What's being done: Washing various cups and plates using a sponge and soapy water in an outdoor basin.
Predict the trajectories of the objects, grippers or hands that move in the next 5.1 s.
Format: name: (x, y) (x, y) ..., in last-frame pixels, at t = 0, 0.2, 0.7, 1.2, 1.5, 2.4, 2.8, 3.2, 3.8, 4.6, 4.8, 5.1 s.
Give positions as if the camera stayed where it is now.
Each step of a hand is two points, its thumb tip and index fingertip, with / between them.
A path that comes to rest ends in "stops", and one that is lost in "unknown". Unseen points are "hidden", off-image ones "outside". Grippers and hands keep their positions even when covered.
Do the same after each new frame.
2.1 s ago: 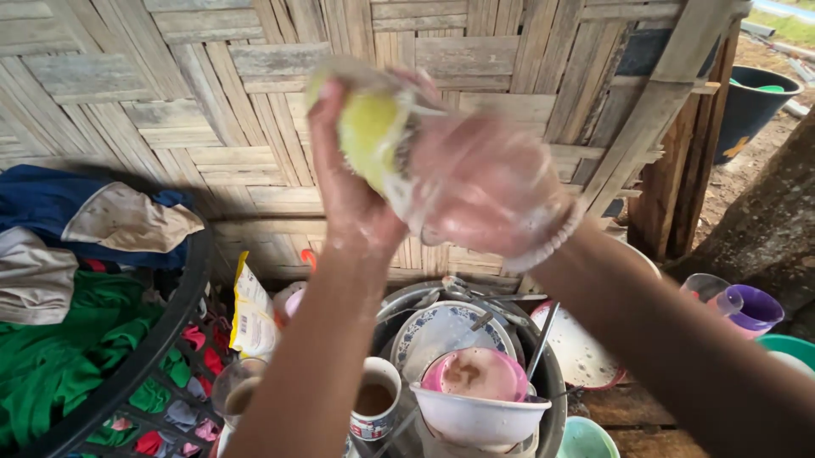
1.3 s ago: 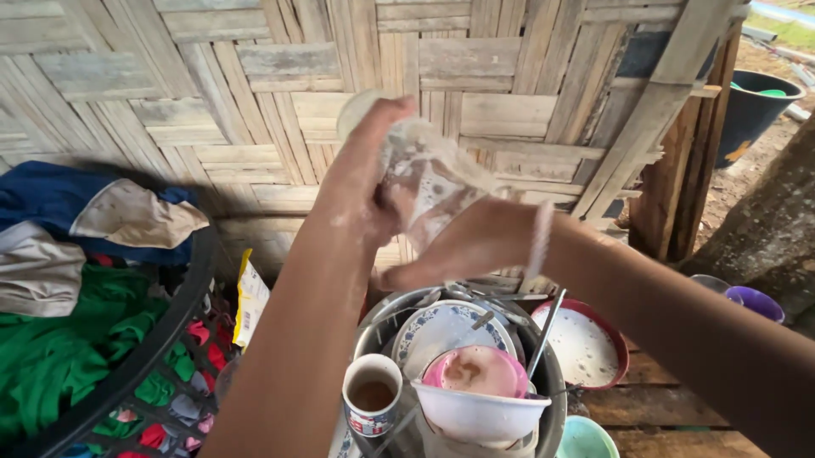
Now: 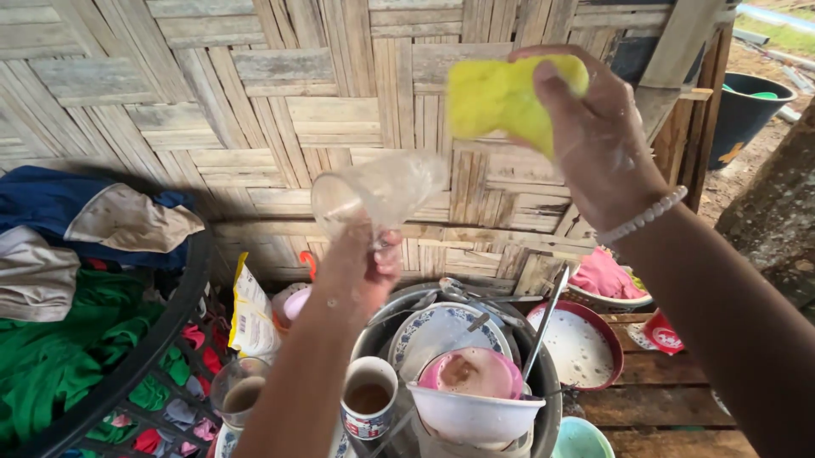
clear glass mug: (378, 193) (398, 200) (440, 194) (447, 178) (439, 175) (476, 170) (490, 196) (473, 176) (483, 175) (418, 244) (418, 237) (452, 233)
yellow and green sponge: (507, 99) (440, 149) (420, 159) (378, 157) (475, 109) (529, 164) (526, 111) (514, 67) (526, 29) (444, 175) (411, 205) (439, 130)
left hand: (378, 220)/(378, 212) (416, 231)/(414, 230) (442, 215)/(450, 220) (444, 206)/(456, 197) (442, 206)/(441, 205) (382, 148)/(401, 165) (447, 173)/(483, 174) (410, 167)/(457, 150) (424, 201)/(452, 180) (392, 190)/(446, 184) (396, 173)/(430, 174) (421, 169)/(474, 181)
right hand: (514, 84)/(491, 82) (448, 162)/(433, 130) (433, 157)/(428, 162) (418, 164)/(415, 139) (474, 99)/(467, 103) (508, 119)/(493, 136) (522, 106)/(526, 122) (495, 83)/(500, 64) (496, 52)/(512, 32) (426, 234)/(419, 170) (410, 199)/(397, 174) (441, 129)/(420, 132)

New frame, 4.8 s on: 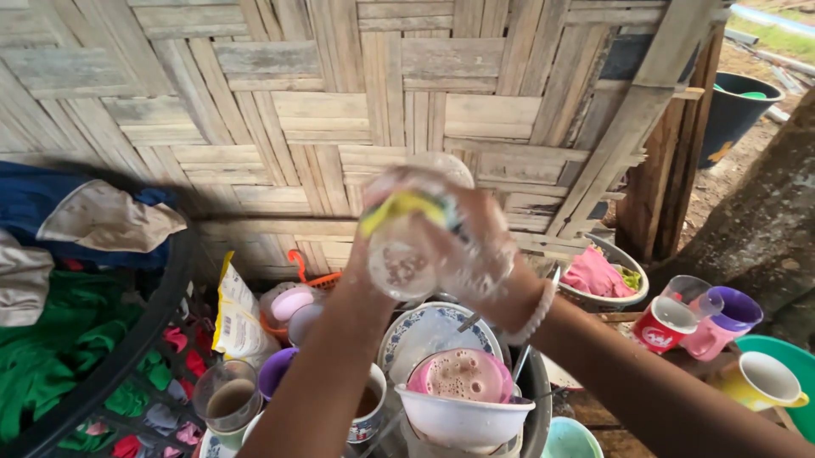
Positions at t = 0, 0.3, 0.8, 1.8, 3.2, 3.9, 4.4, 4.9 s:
clear glass mug: (414, 242) (449, 238) (440, 251) (439, 244) (463, 271) (429, 265) (435, 235) (456, 253)
yellow and green sponge: (407, 210) (436, 132) (429, 159) (453, 171) (486, 174) (419, 193) (471, 140) (464, 204)
left hand: (392, 176)/(427, 177) (417, 172)/(472, 185) (401, 181)/(456, 206) (471, 244)/(480, 238) (475, 236)/(506, 253) (466, 270)/(427, 236) (398, 191)/(482, 206) (470, 279)/(438, 218)
right hand: (406, 203)/(393, 178) (439, 131)/(417, 134) (425, 169)/(429, 139) (434, 111)/(448, 164) (494, 176)/(486, 186) (430, 203)/(399, 176) (476, 160)/(458, 134) (443, 178)/(471, 212)

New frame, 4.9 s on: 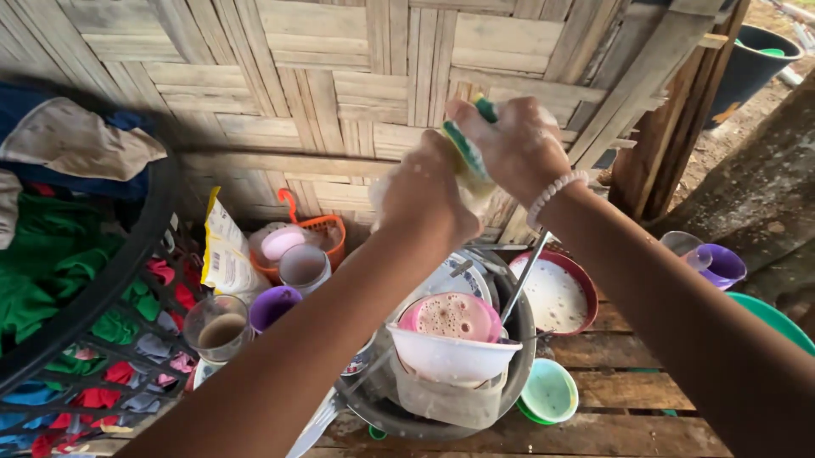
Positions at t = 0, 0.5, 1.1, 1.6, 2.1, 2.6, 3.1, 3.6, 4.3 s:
clear glass mug: (458, 197) (432, 209) (412, 167) (417, 215) (426, 223) (459, 168) (459, 189) (466, 109) (455, 177)
yellow and green sponge: (470, 142) (458, 126) (435, 54) (435, 170) (427, 163) (504, 69) (455, 147) (521, 3) (445, 110)
left hand: (472, 226)/(441, 157) (447, 243)/(401, 189) (407, 199)/(436, 197) (431, 272)/(362, 170) (466, 240)/(421, 207) (415, 155)/(507, 160) (490, 231)/(422, 165) (403, 95)/(499, 122) (502, 205)/(483, 191)
right hand: (449, 111)/(476, 153) (445, 92)/(456, 103) (422, 20)/(423, 59) (416, 116)/(423, 143) (415, 74)/(457, 93) (496, 3)/(498, 7) (446, 83)/(459, 46) outside (438, 73)/(443, 2)

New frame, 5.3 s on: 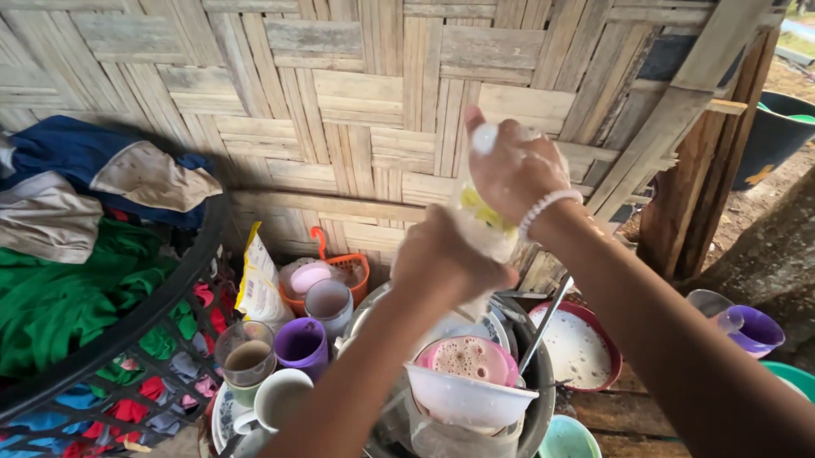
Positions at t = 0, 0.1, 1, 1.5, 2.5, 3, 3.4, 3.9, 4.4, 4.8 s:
clear glass mug: (474, 242) (476, 236) (456, 227) (485, 202) (482, 211) (464, 221) (467, 267) (475, 209) (461, 241) (432, 195)
yellow and green sponge: (481, 206) (486, 192) (489, 208) (537, 138) (536, 146) (502, 183) (468, 234) (521, 167) (496, 199) (477, 143)
left hand: (509, 282)/(457, 233) (512, 274)/(493, 249) (486, 284)/(436, 219) (426, 178)/(540, 200) (424, 178)/(534, 197) (499, 241)/(495, 246) (497, 304)/(465, 280) (419, 184)/(533, 202) (493, 299)/(469, 278) (465, 245)/(457, 222)
right hand: (477, 115)/(507, 138) (484, 112)/(520, 136) (492, 119)/(509, 150) (554, 81)/(553, 133) (527, 96)/(501, 118) (514, 89)/(502, 118) (464, 184)/(489, 182) (537, 109)/(526, 129) (512, 119)/(501, 152) (504, 154)/(472, 128)

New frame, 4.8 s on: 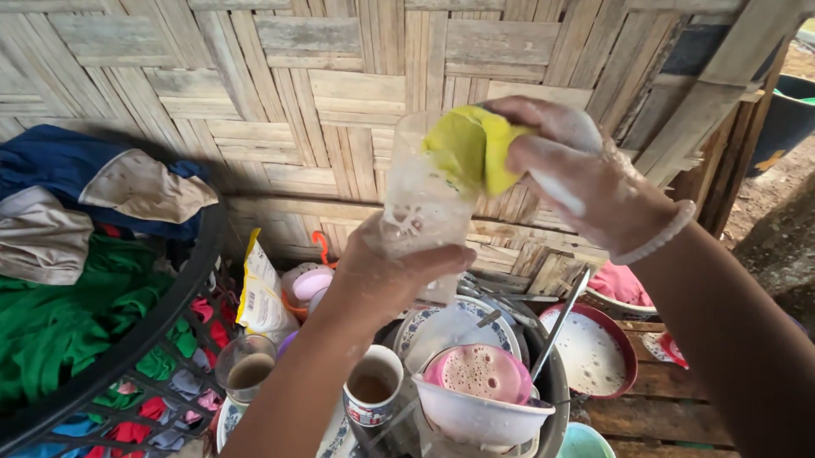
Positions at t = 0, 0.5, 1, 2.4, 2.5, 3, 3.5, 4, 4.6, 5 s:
clear glass mug: (429, 204) (427, 211) (432, 183) (466, 160) (458, 173) (485, 166) (483, 173) (469, 196) (504, 174) (501, 160)
yellow and green sponge: (476, 148) (471, 146) (492, 193) (511, 105) (483, 125) (485, 68) (523, 74) (467, 115) (563, 84) (587, 15)
left hand: (465, 256)/(456, 230) (458, 265)/(456, 225) (444, 261)/(389, 176) (506, 219)/(488, 218) (505, 237)/(455, 215) (525, 212)/(538, 200) (441, 180)/(528, 203) (524, 245)/(501, 212) (438, 170)/(568, 171) (495, 148)/(558, 135)
right hand: (505, 159)/(471, 132) (534, 96)/(498, 99) (487, 175)/(477, 164) (564, 35)/(541, 44) (518, 70)/(524, 25) (536, 88)/outside (503, 48)/(541, 45) (477, 53)/(512, 50) (593, 7)/(554, 38) outside/(577, 8)

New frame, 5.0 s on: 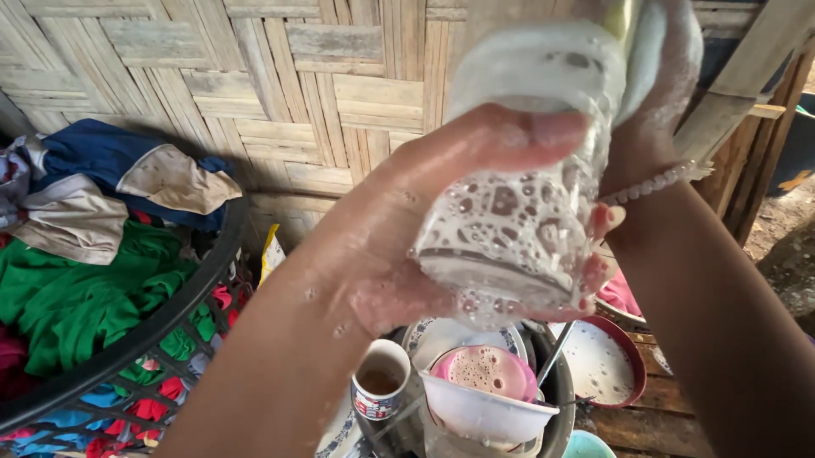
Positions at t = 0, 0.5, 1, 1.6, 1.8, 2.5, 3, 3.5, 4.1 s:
clear glass mug: (525, 159) (481, 152) (454, 172) (411, 198) (404, 200) (384, 195) (419, 192) (426, 157) (442, 157)
yellow and green sponge: (614, 25) (485, 95) (482, 74) (478, 161) (467, 179) (493, 201) (422, 194) (387, 142) (406, 114)
left hand: (522, 143)/(581, 139) (536, 220)/(456, 182) (510, 212)/(479, 171) (351, 168)/(381, 174) (323, 164)/(377, 166) (291, 165)/(360, 165) (344, 124)/(420, 143) (436, 115)/(459, 153) (405, 124)/(482, 124)
right hand: outside/(604, 18) (534, 18)/(563, 25) (466, 108)/(486, 46) (482, 154)/(465, 150) (494, 193)/(476, 170) (529, 233)/(522, 192) (458, 185)/(405, 166) (444, 185)/(429, 177) (483, 132)/(443, 113)

